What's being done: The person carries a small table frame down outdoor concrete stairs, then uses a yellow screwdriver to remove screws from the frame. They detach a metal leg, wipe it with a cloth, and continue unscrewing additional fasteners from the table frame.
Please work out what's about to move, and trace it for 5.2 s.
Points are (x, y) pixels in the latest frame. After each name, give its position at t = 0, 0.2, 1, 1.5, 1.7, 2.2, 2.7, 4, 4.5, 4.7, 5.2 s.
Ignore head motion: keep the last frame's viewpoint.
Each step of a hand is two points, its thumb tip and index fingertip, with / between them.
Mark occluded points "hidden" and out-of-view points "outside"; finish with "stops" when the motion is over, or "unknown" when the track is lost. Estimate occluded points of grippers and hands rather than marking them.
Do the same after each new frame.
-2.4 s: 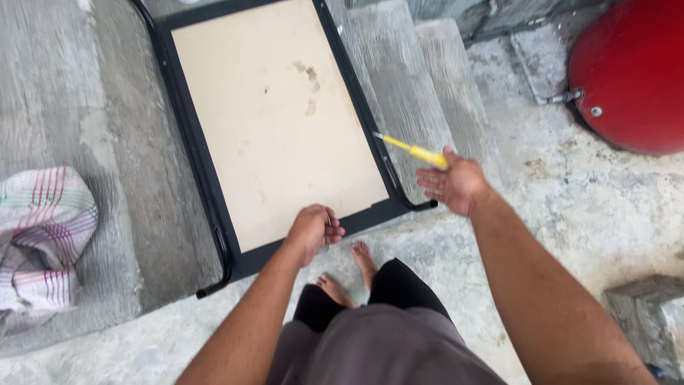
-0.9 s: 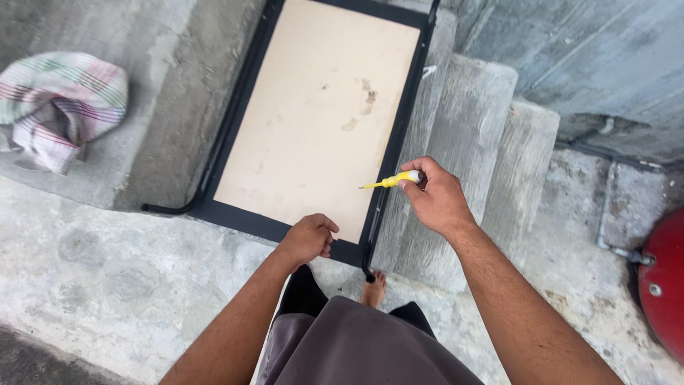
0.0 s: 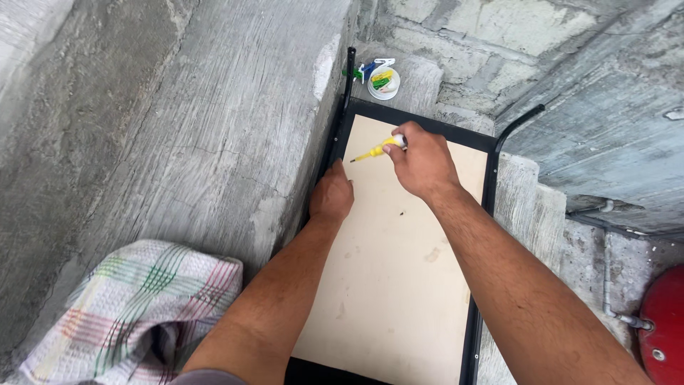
yellow screwdriver: (379, 149) (356, 126) (333, 113) (336, 121) (335, 118) (332, 111) hidden (336, 108) stops
black U-shaped metal table leg: (318, 203) (321, 201) (314, 205) (307, 204) (304, 195) (309, 197) (300, 225) (305, 214) stops
left hand: (350, 183)/(335, 163) (354, 189)/(335, 161) (342, 180)/(326, 151) (348, 165)/(323, 149) (342, 132)/(332, 123) (337, 124)/(334, 123) (338, 115)/(332, 106) (332, 106)/(332, 94) stops
right hand: (387, 146)/(398, 136) (360, 122)/(370, 112) (334, 113)/(335, 102) (336, 109)/(351, 112) (335, 109)/(330, 105) (323, 110)/(343, 106) (341, 108)/(326, 104) (336, 114)/(339, 100) (333, 108)/(342, 100) (337, 112)/(333, 94) (329, 115)/(340, 101)

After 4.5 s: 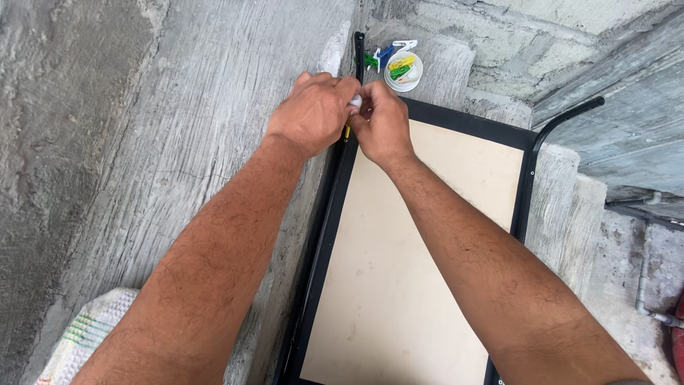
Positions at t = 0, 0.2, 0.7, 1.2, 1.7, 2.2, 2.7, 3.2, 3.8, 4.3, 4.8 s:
left hand: (354, 105)/(348, 99) (351, 108)/(345, 92) (348, 105)/(343, 98) (355, 111)/(359, 92) (358, 113)/(343, 97) (352, 111)/(350, 99) (357, 115)/(346, 100) (356, 113)/(351, 95) (352, 113)/(347, 95) stops
right hand: (349, 108)/(361, 98) (354, 113)/(350, 91) (345, 117)/(357, 99) (352, 119)/(356, 106) (352, 116)/(352, 103) (350, 116)/(363, 95) (357, 112)/(350, 77) (353, 115)/(355, 79) (356, 114)/(355, 98) (357, 118)/(360, 101) (347, 123)/(354, 102)

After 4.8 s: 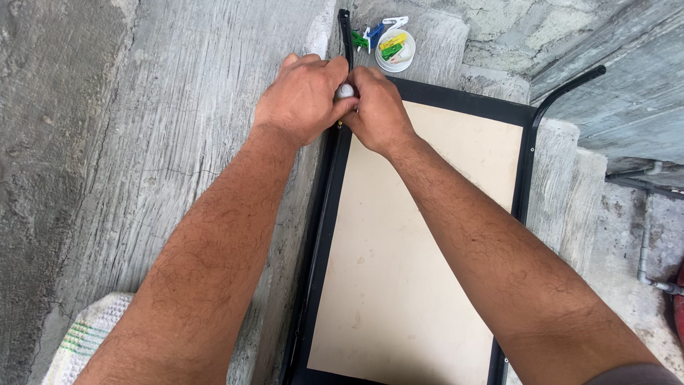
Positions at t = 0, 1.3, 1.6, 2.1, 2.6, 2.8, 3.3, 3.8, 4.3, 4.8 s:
yellow screwdriver: (343, 101) (386, 92) (350, 121) (345, 130) (391, 195) (410, 230) (410, 269) (409, 288) (431, 296) (535, 322)
black U-shaped metal table leg: (318, 231) (321, 231) (321, 235) (322, 235) (318, 229) (317, 231) (325, 231) (311, 241) (329, 258) (426, 308)
left hand: (353, 102)/(337, 84) (349, 90)/(345, 64) (345, 93)/(344, 68) (343, 95)/(344, 70) (338, 99)/(340, 77) (352, 119)/(351, 108) (392, 260)/(391, 253) (305, 267)/(299, 259) (322, 286)/(313, 270) (427, 335)/(414, 337)
right hand: (341, 110)/(347, 88) (370, 106)/(387, 95) (339, 129)/(355, 132) (339, 129)/(346, 125) (380, 179)/(375, 181) (404, 215)/(394, 208) (406, 256)/(393, 248) (404, 276)/(398, 269) (427, 280)/(420, 276) (529, 304)/(523, 303)

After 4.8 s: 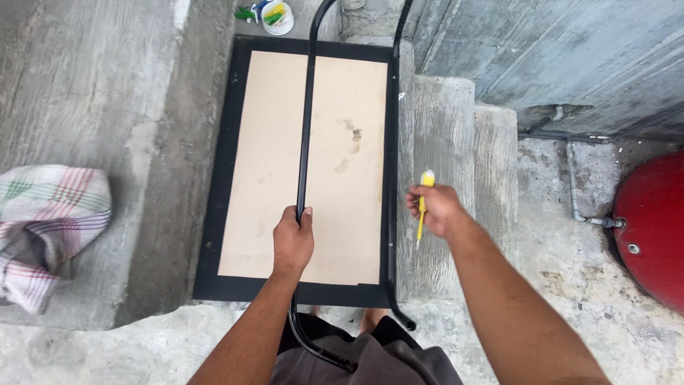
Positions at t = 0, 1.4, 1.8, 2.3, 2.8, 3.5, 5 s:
yellow screwdriver: (423, 203) (459, 227) (400, 229) hidden hidden hidden hidden
black U-shaped metal table leg: (302, 182) (432, 164) (328, 171) (212, 182) outside (20, 69) (114, 99)
white plaid cloth: (45, 228) (45, 228) (45, 228) (45, 228) (45, 228) (58, 102) (227, 142)
left hand: (308, 205)/(305, 217) (433, 189)/(427, 197) (337, 225)/(340, 236) (230, 222)/(243, 222) outside/(6, 189) (45, 153)/(58, 138) (149, 100)/(148, 95)
right hand: (414, 187)/(411, 190) (449, 218)/(442, 220) (401, 240)/(404, 232) (372, 168)/(372, 162) (44, 193)/(36, 148) (2, 118)/(14, 103) (145, 117)/(178, 75)

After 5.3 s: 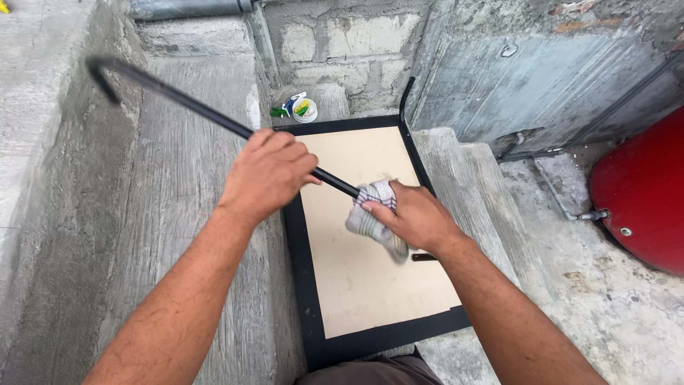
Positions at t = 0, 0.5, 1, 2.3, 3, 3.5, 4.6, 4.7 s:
black U-shaped metal table leg: (280, 153) (310, 146) (273, 127) (304, 115) (344, 132) (391, 122) (432, 132) (436, 118)
white plaid cloth: (376, 217) (351, 244) (337, 230) (338, 232) (356, 220) (374, 147) (432, 83) (426, 76)
left hand: (317, 185)/(307, 168) (313, 150)/(334, 156) (254, 114)/(280, 120) (289, 153)/(300, 152) (343, 152)/(347, 141) (382, 202)/(334, 187) (403, 184)/(393, 189) (409, 157)/(397, 158)
right hand: (363, 209)/(382, 200) (344, 198)/(351, 199) (321, 200)/(334, 189) (337, 206)/(341, 190) (359, 173)/(363, 162) (397, 97)/(394, 103) (496, 18)/(492, 30) (500, 7)/(491, 13)

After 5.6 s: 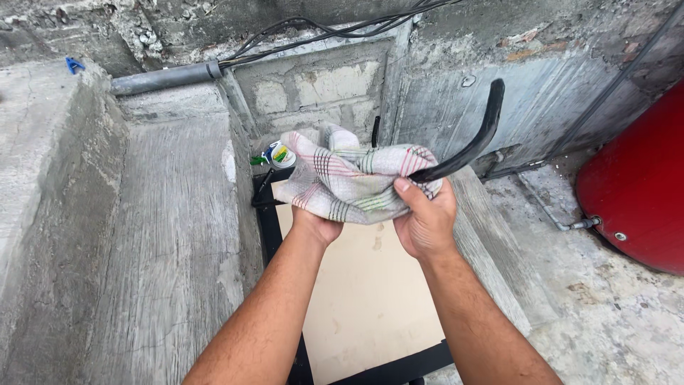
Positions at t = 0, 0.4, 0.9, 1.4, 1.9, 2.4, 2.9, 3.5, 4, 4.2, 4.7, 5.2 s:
black U-shaped metal table leg: (347, 189) (361, 196) (301, 167) (246, 174) (196, 213) (121, 234) (138, 305) (150, 295) (151, 269) (151, 269) hidden hidden
white plaid cloth: (358, 180) (438, 245) (519, 241) (429, 216) (365, 297) (298, 330) (257, 334) (300, 327) (307, 289) (313, 294) (340, 274) (340, 274)
left hand: (315, 164)/(336, 158) (324, 178)/(333, 181) (327, 164)/(326, 169) (256, 162)/(252, 165) (224, 202)/(228, 208) (141, 213)/(153, 217) (162, 253)/(161, 254) (159, 277)/(142, 275) (340, 294)/(326, 264) (363, 315)/(335, 286) (459, 284)/(437, 265) (452, 273)/(418, 260)
right hand: (402, 180)/(408, 156) (528, 173)/(498, 171) (476, 215)/(503, 205) (404, 256)/(401, 246) (312, 295)/(333, 260) outside/(303, 339) (263, 274)/(267, 264) (319, 266)/(322, 265) (357, 286)/(357, 278) (443, 247)/(441, 248) (470, 305)/(469, 310) (462, 288)/(461, 288)

